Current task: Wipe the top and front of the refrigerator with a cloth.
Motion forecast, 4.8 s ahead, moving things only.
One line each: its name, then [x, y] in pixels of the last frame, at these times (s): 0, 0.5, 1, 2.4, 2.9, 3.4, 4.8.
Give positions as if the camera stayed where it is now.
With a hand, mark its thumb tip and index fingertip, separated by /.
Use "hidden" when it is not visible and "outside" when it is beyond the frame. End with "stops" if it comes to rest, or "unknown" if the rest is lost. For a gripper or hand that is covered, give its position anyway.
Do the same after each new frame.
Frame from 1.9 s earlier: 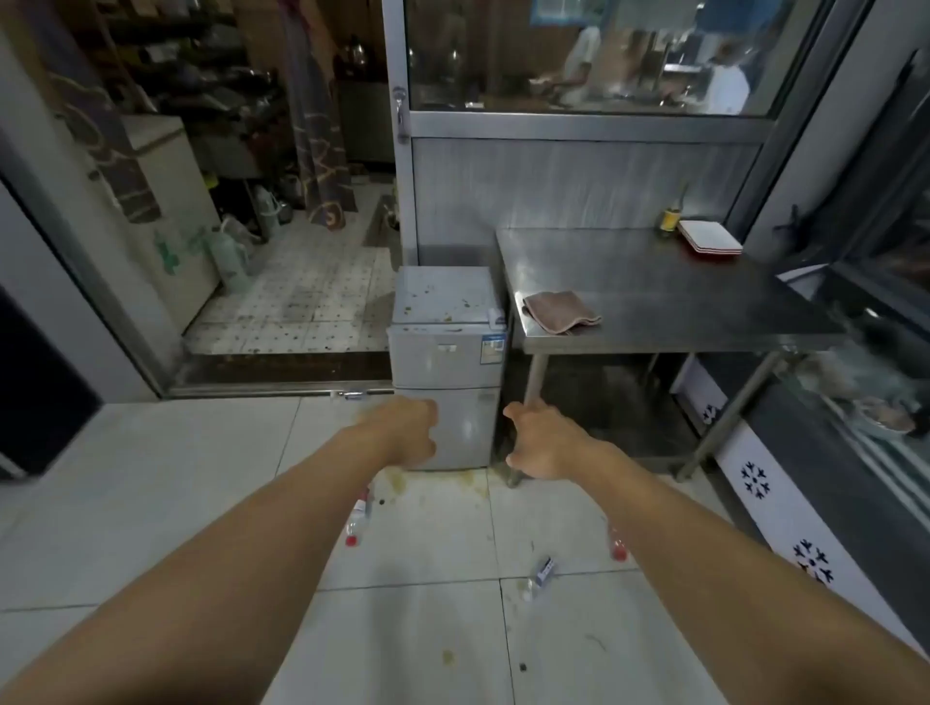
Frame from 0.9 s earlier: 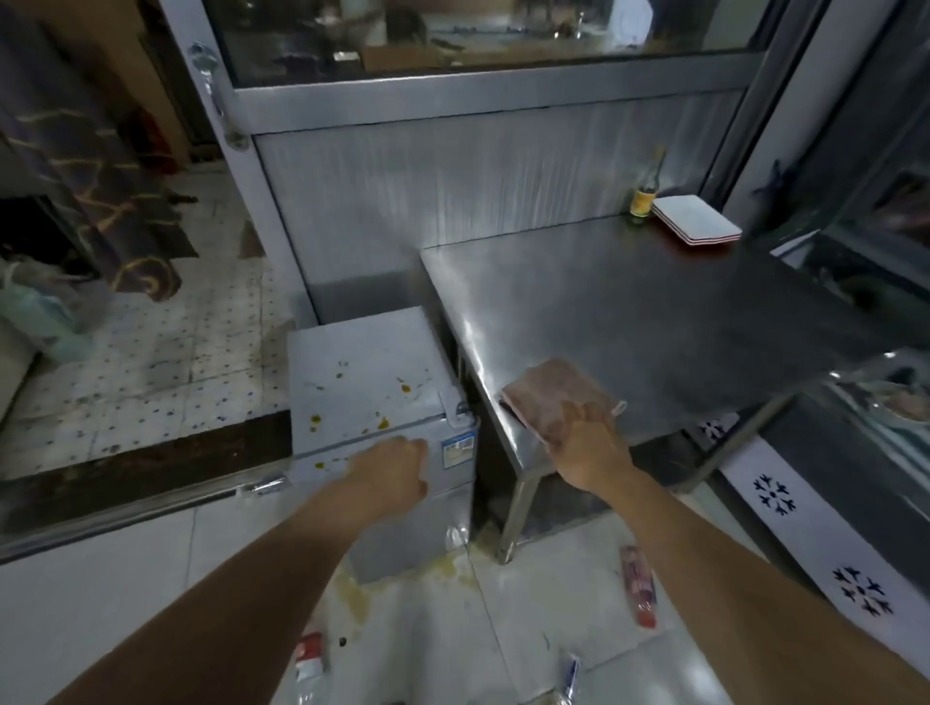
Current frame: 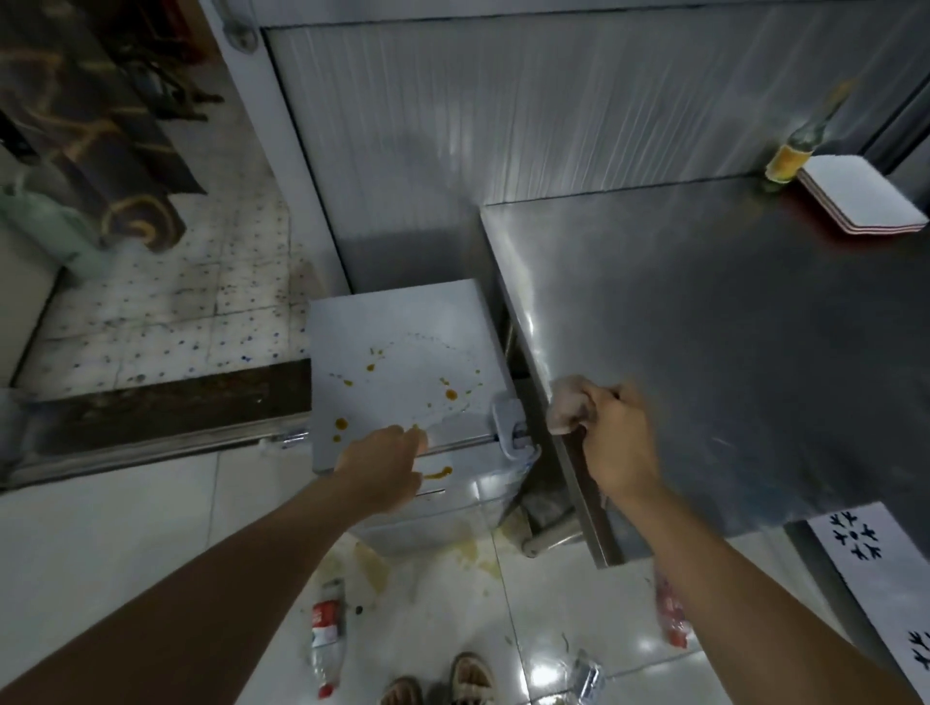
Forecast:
brown cloth: [573, 406] [454, 357] [459, 383] [390, 350] [377, 329] [343, 339] [447, 333]
left hand: [418, 468]/[420, 442] [359, 407]/[369, 383] [393, 380]/[409, 346] [346, 332]/[353, 321] [320, 355]/[332, 335] [294, 358]/[296, 334] [354, 382]/[356, 356]
right hand: [593, 421]/[581, 389] [473, 371]/[463, 333] [431, 379]/[447, 350] [359, 356]/[362, 325] [349, 331]/[354, 303] [311, 347]/[314, 317] [428, 334]/[432, 305]

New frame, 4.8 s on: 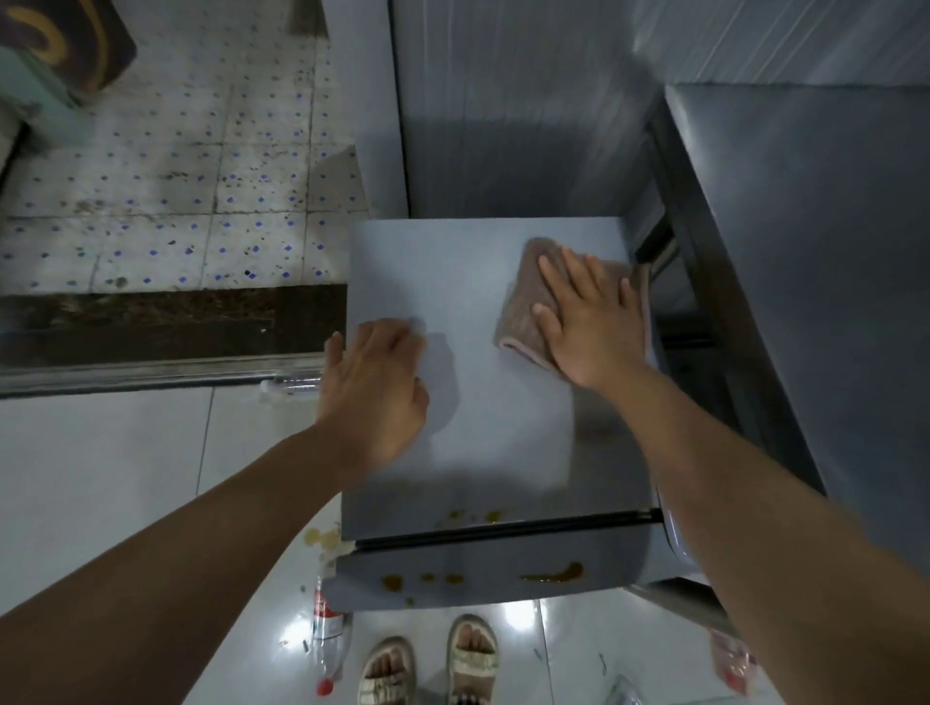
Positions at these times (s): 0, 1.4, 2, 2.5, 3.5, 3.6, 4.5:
brown cloth: [567, 305] [493, 483] [390, 481] [509, 546] [623, 505] [619, 464] [658, 529]
left hand: [416, 379]/[420, 331] [338, 453]/[371, 398] [266, 507]/[277, 437] [326, 537]/[343, 466] [476, 514]/[503, 464] [482, 514]/[498, 467] [486, 531]/[491, 477]
right hand: [539, 305]/[549, 256] [442, 513]/[446, 435] [346, 506]/[335, 459] [493, 601]/[471, 523] [605, 504]/[633, 439] [603, 455]/[644, 399] [622, 560]/[688, 490]

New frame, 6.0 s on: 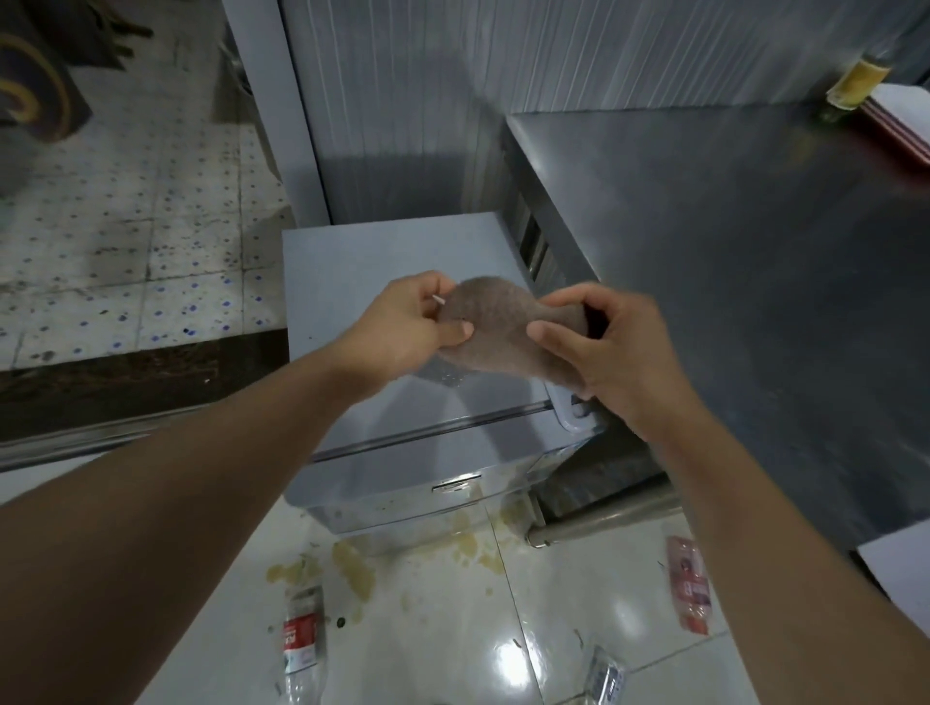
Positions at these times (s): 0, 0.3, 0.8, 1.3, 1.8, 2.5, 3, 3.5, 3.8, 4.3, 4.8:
brown cloth: [506, 330] [465, 414] [522, 400] [518, 398] [327, 432] [314, 380] [303, 244] [426, 219] [477, 214] [485, 256] [380, 283]
left hand: [467, 332]/[469, 313] [420, 398]/[412, 357] [388, 419]/[407, 374] [376, 436]/[395, 379] [263, 478]/[264, 412] [244, 440]/[245, 378] [291, 337]/[265, 290] [310, 332]/[313, 288] [308, 337]/[313, 297] [314, 336]/[313, 292] [308, 369]/[301, 299]
right hand: [521, 322]/[532, 304] [500, 395]/[515, 353] [462, 454]/[511, 390] [481, 452]/[514, 386] [282, 477]/[296, 415] [304, 406]/[286, 379] [290, 263]/[275, 253] [428, 220]/[427, 213] [476, 231]/[485, 203] [478, 278]/[485, 241] [399, 308]/[378, 279]

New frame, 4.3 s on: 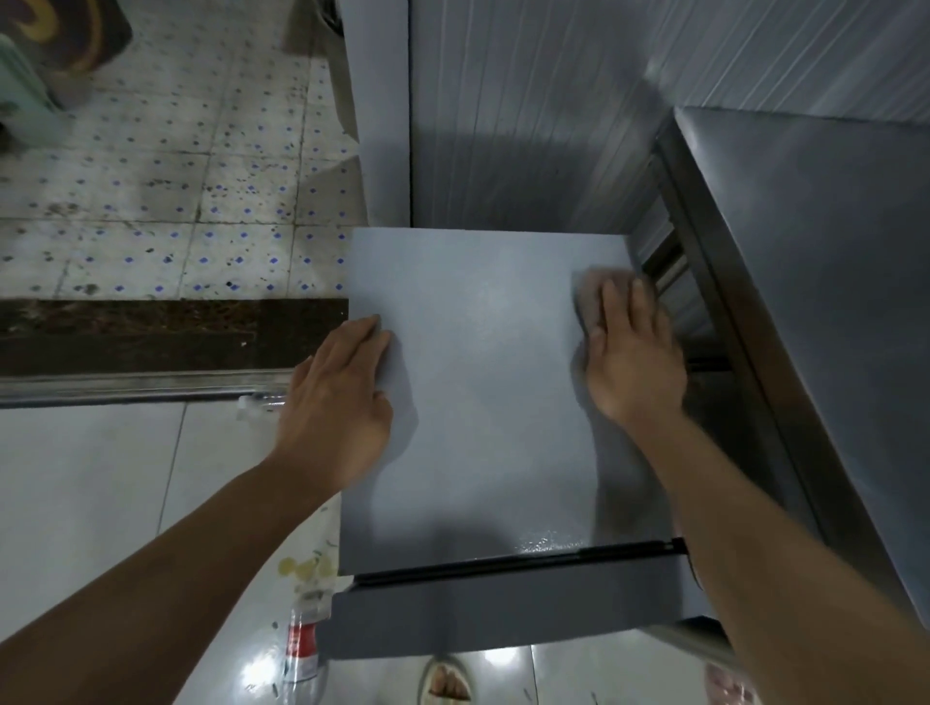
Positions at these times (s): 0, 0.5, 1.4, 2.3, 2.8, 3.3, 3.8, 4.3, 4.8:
brown cloth: [610, 302] [471, 324] [662, 456] [532, 555] [517, 579] [321, 627] [736, 589] [672, 594] [609, 620]
left hand: [377, 387]/[384, 324] [365, 435]/[368, 338] [373, 558]/[399, 487] [362, 600]/[374, 531] [321, 620]/[351, 567] [269, 660]/[314, 568] outside/[378, 650] [354, 662]/[367, 622] [347, 663]/[367, 633]
right hand: [596, 331]/[613, 280] [490, 363]/[468, 317] [630, 496]/[675, 454] [504, 613]/[531, 526] [510, 633]/[523, 561] [334, 651]/[328, 603] [708, 599]/[787, 604] [629, 595]/[693, 594] [578, 610]/[634, 628]

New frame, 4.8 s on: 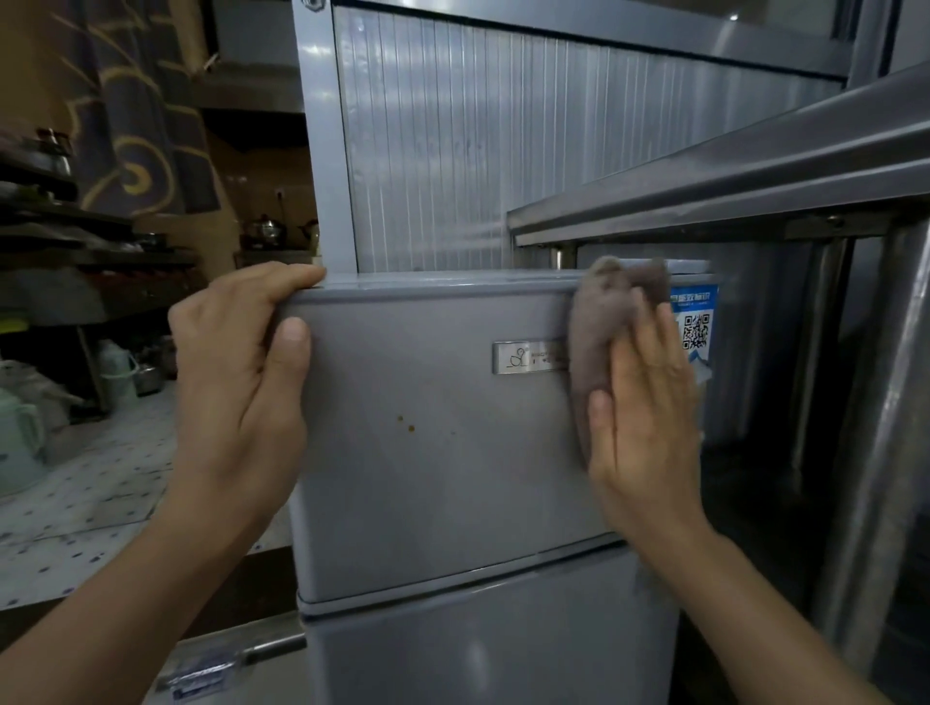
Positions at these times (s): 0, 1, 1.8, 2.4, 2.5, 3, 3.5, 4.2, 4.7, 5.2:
brown cloth: [613, 337] [302, 306] [390, 411] [478, 467] [566, 457] [599, 450] [705, 451] [619, 501] [569, 520] [344, 603]
left hand: [288, 319]/[315, 263] [195, 377]/[205, 289] [284, 467]/[294, 423] [326, 476]/[298, 451] [326, 476]/[297, 452] [320, 482]/[286, 437] [312, 504]/[295, 463] [317, 567]/[311, 529] [274, 638]/[279, 572] [233, 660]/[234, 596]
right hand: [591, 381]/[627, 304] [301, 364]/[266, 285] [402, 469]/[387, 392] [496, 513]/[479, 449] [562, 510]/[566, 447] [578, 493]/[591, 450] [691, 460]/[716, 438] [580, 541]/[607, 500] [541, 574]/[551, 530] [362, 639]/[331, 606]

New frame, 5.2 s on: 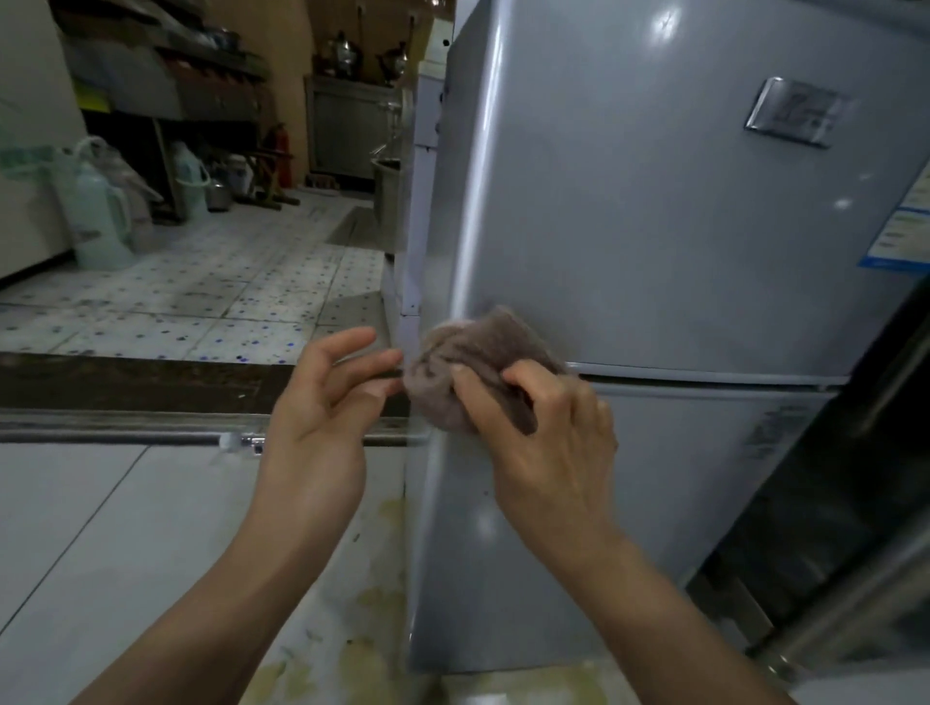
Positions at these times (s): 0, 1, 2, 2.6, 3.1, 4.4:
brown cloth: [477, 368] [753, 495] [550, 505] [496, 501] [465, 443] [511, 579]
left hand: [376, 383]/[382, 327] [426, 458]/[442, 446] [436, 459]/[440, 459] [401, 498]/[431, 458] [365, 471]/[380, 437] [430, 540]/[421, 519]
right hand: [489, 403]/[464, 366] [734, 502]/[749, 501] [555, 523]/[534, 499] [487, 517]/[475, 505] [458, 458]/[458, 443] [533, 600]/[492, 575]

